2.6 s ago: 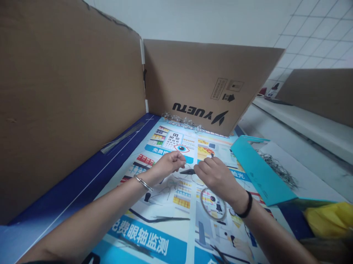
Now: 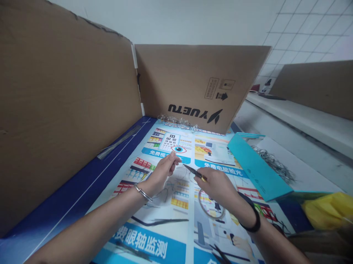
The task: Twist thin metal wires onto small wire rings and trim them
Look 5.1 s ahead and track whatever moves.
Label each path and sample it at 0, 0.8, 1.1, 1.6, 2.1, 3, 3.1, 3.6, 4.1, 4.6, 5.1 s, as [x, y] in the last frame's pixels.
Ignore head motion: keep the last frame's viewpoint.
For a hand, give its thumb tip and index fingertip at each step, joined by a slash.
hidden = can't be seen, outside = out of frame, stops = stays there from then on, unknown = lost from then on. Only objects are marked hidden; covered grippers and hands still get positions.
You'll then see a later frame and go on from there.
black pliers with yellow handles: [197, 174] [204, 169] [202, 170] [205, 169] [205, 169] [196, 172] [195, 172] [195, 173] [202, 169] [198, 173] [196, 173]
thin wire ring frame: [180, 170] [189, 171] [189, 172] [190, 172] [190, 173] [181, 179] [181, 179] [182, 179] stops
left hand: [176, 154]/[181, 163] [182, 162]/[182, 166] [181, 163]/[182, 166] [183, 167]/[183, 167] [186, 172]/[185, 171] [184, 168]/[181, 168] [183, 168]/[181, 168] [184, 169]/[183, 169] stops
right hand: [198, 176]/[200, 181] [213, 171]/[211, 175] [211, 172]/[209, 176] [213, 170]/[212, 176] [212, 171]/[211, 175] [202, 174]/[202, 177] [201, 174]/[202, 177] [201, 176]/[201, 178] [199, 172]/[200, 172] [204, 176]/[204, 180] [205, 176]/[201, 177]

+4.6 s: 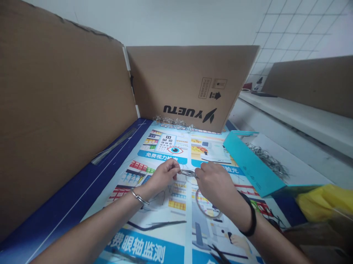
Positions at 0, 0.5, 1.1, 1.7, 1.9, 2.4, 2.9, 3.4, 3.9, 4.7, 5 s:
black pliers with yellow handles: [194, 174] [192, 174] [196, 175] [202, 174] [195, 175] stops

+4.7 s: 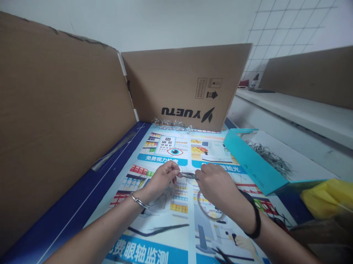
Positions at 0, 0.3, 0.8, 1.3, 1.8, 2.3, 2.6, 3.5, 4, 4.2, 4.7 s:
right hand: [200, 178]/[200, 181] [202, 177]/[200, 180] [201, 177]/[198, 179] [198, 177]/[197, 180] [198, 179]/[197, 182] [198, 180]/[197, 182] [199, 179]/[197, 182] [198, 184]/[197, 186] [195, 185]/[197, 186] stops

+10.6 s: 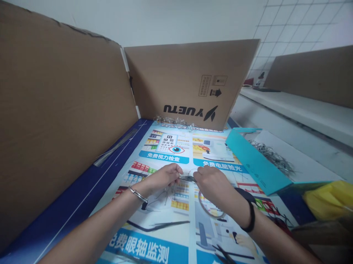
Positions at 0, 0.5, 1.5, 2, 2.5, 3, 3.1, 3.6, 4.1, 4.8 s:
black pliers with yellow handles: [192, 179] [202, 177] [201, 171] [199, 171] [200, 170] [200, 170] [200, 169] [194, 176] [192, 178] [198, 173]
thin wire ring frame: [179, 183] [179, 181] [185, 185] [188, 184] [189, 185] [188, 182] [186, 181] [176, 176] [178, 177] [181, 175]
left hand: [181, 175]/[182, 175] [180, 172]/[180, 171] [187, 177]/[186, 176] [188, 179]/[188, 178] [190, 178]/[188, 181] [189, 176]/[186, 178] [186, 172]/[184, 174] [178, 160]/[176, 162] [180, 162]/[178, 164] [179, 163]/[177, 163]
right hand: [200, 180]/[199, 183] [205, 180]/[207, 180] [197, 178]/[192, 174] [194, 175]/[196, 179] [193, 175]/[196, 178] [193, 173]/[194, 176] [192, 173]/[193, 173] [184, 183]/[191, 179] [183, 183]/[189, 179] [189, 178]/[193, 174]

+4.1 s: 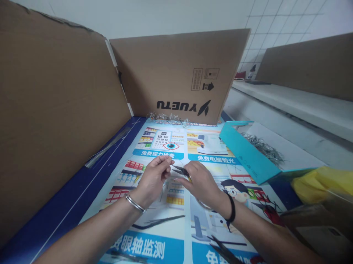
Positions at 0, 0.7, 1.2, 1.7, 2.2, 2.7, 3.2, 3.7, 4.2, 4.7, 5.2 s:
black pliers with yellow handles: [186, 173] [191, 168] [196, 164] [198, 165] [197, 169] [195, 170] [195, 172] [195, 174] stops
thin wire ring frame: [172, 174] [174, 172] [178, 176] [183, 178] [180, 176] [179, 174] stops
left hand: [173, 159]/[171, 161] [172, 159]/[170, 160] [178, 167]/[176, 168] [182, 172]/[180, 174] [178, 166]/[177, 170] [175, 165]/[175, 167] [179, 170]/[175, 169] [179, 177]/[178, 180] [173, 182]/[176, 181] [177, 180]/[178, 181] [180, 177]/[177, 182]
right hand: [178, 179]/[184, 175] [183, 173]/[187, 169] [186, 170]/[191, 164] [192, 169]/[196, 170] [194, 174]/[201, 176] [192, 174]/[199, 178] [191, 176]/[198, 181] [195, 179]/[200, 182] [192, 182]/[195, 182] stops

